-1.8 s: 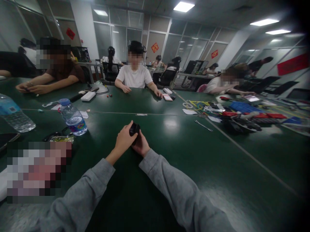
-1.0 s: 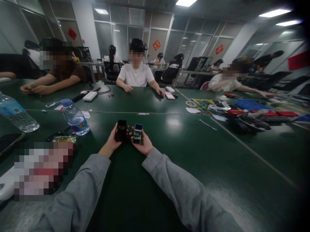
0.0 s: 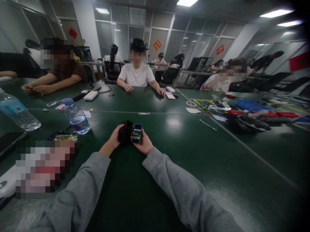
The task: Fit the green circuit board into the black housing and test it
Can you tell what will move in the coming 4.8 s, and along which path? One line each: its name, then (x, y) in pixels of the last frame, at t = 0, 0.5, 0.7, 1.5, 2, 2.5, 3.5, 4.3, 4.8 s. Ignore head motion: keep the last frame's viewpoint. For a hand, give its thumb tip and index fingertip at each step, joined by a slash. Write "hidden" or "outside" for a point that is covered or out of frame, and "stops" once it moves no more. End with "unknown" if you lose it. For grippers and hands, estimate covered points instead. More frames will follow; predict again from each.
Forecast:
black housing: (125, 132) (127, 131) (129, 130) (133, 132) (133, 134) (126, 132) (136, 132) (136, 131) (125, 126)
green circuit board: (137, 134) (137, 134) (138, 134) hidden hidden (129, 131) hidden hidden (139, 132)
left hand: (124, 125)/(128, 126) (131, 124)/(129, 121) (133, 126)/(129, 120) (137, 127)/(133, 122) (134, 128)/(131, 124) unknown
right hand: (142, 129)/(134, 128) (141, 129)/(134, 128) (140, 129)/(133, 128) (139, 129)/(132, 129) (139, 129)/(130, 129) (133, 132)/(135, 127) (140, 129)/(134, 129) (141, 129)/(134, 129) (143, 128)/(136, 127)

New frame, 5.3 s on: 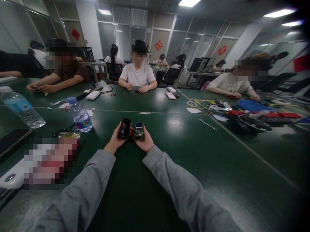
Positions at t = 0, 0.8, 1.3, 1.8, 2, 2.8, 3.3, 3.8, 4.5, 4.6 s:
black housing: (125, 129) (126, 130) (128, 131) (129, 131) (132, 130) (135, 129) stops
left hand: (123, 123)/(128, 122) (125, 124)/(130, 124) (128, 126)/(129, 126) (131, 126)/(130, 123) (132, 125)/(130, 121) (138, 129)/(131, 119) stops

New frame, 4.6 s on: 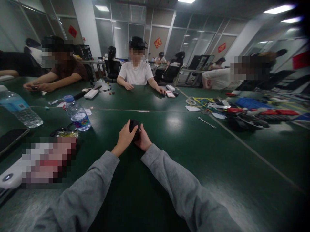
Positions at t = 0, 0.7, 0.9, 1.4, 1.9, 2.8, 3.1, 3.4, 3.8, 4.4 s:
black housing: (135, 129) (133, 129) (127, 129) (127, 128) (126, 128) (137, 128) (141, 128) (142, 128) (142, 127) (140, 126)
left hand: (138, 126)/(131, 119) (131, 125)/(129, 120) (125, 124)/(127, 124) (124, 125)/(127, 125) (124, 125)/(128, 124) (132, 127)/(133, 121) (141, 127)/(137, 120) (148, 129)/(140, 123) (148, 129)/(140, 123) (142, 127)/(137, 123)
right hand: (141, 124)/(131, 125) (138, 125)/(132, 124) (134, 128)/(134, 122) (130, 131)/(133, 121) (130, 131)/(133, 121) (140, 126)/(136, 125) (145, 126)/(142, 126) (147, 126)/(144, 127) (146, 126)/(143, 126) (144, 125)/(141, 125)

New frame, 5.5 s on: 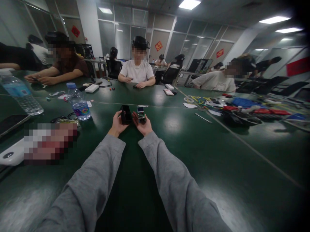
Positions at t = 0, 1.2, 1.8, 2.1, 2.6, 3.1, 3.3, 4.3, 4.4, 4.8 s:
black housing: (126, 115) (130, 116) (131, 117) (131, 117) (131, 115) (134, 114) (135, 114) (124, 116) stops
green circuit board: (141, 114) (141, 114) (140, 115) (140, 115) (140, 115) (140, 115) (138, 114) (126, 113) (124, 112) (126, 112)
left hand: (122, 111)/(125, 112) (129, 109)/(133, 111) (130, 111)/(132, 113) (130, 112)/(132, 113) (134, 110)/(130, 110) (134, 109)/(129, 108) (134, 109)/(129, 107) (123, 111)/(126, 110) (120, 110)/(126, 110) (124, 110)/(127, 111)
right hand: (144, 114)/(138, 111) (144, 113)/(139, 110) (143, 113)/(138, 111) (143, 113)/(138, 111) (142, 113)/(139, 112) (141, 113)/(138, 112) stops

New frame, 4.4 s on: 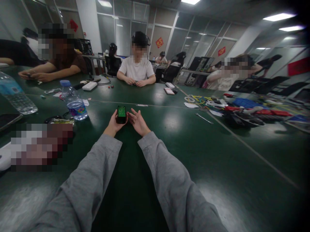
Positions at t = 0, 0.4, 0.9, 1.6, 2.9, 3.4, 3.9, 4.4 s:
black housing: (121, 117) (123, 116) (125, 116) (133, 115) (121, 115) (122, 115) (125, 116) (127, 116)
green circuit board: (122, 112) (125, 113) (128, 114) hidden (138, 115) stops
left hand: (118, 110)/(124, 110) (122, 110)/(125, 111) (124, 112)/(127, 112) (135, 113)/(131, 107) (119, 110)/(123, 111) (119, 110)/(123, 110) (124, 111)/(127, 111) (129, 111)/(127, 110)
right hand: (139, 110)/(131, 109) (139, 111)/(132, 110) (136, 112)/(132, 111) (138, 113)/(135, 113) (142, 114)/(137, 112) stops

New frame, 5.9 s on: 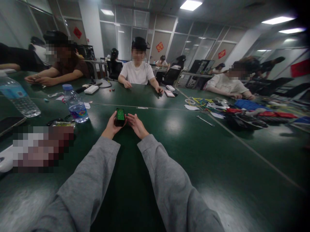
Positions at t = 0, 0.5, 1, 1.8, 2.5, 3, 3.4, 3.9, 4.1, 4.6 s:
black housing: (120, 119) (123, 119) (129, 117) (136, 117) (128, 110) (125, 114) (122, 117) (124, 118) stops
green circuit board: (121, 115) (125, 116) hidden hidden (138, 118) (138, 117) (138, 117) (137, 117) (135, 117) (135, 115)
left hand: (117, 112)/(122, 112) (122, 113)/(124, 114) (129, 113)/(128, 110) (139, 120)/(134, 108) (128, 110)/(127, 103) unknown
right hand: (135, 114)/(129, 114) (136, 115)/(130, 114) (137, 115)/(133, 116) (139, 116)/(135, 116) (141, 116)/(139, 116) (141, 116)/(137, 115) (142, 115)/(137, 115) (140, 117)/(136, 115) (139, 117)/(137, 115) (139, 115)/(138, 114)

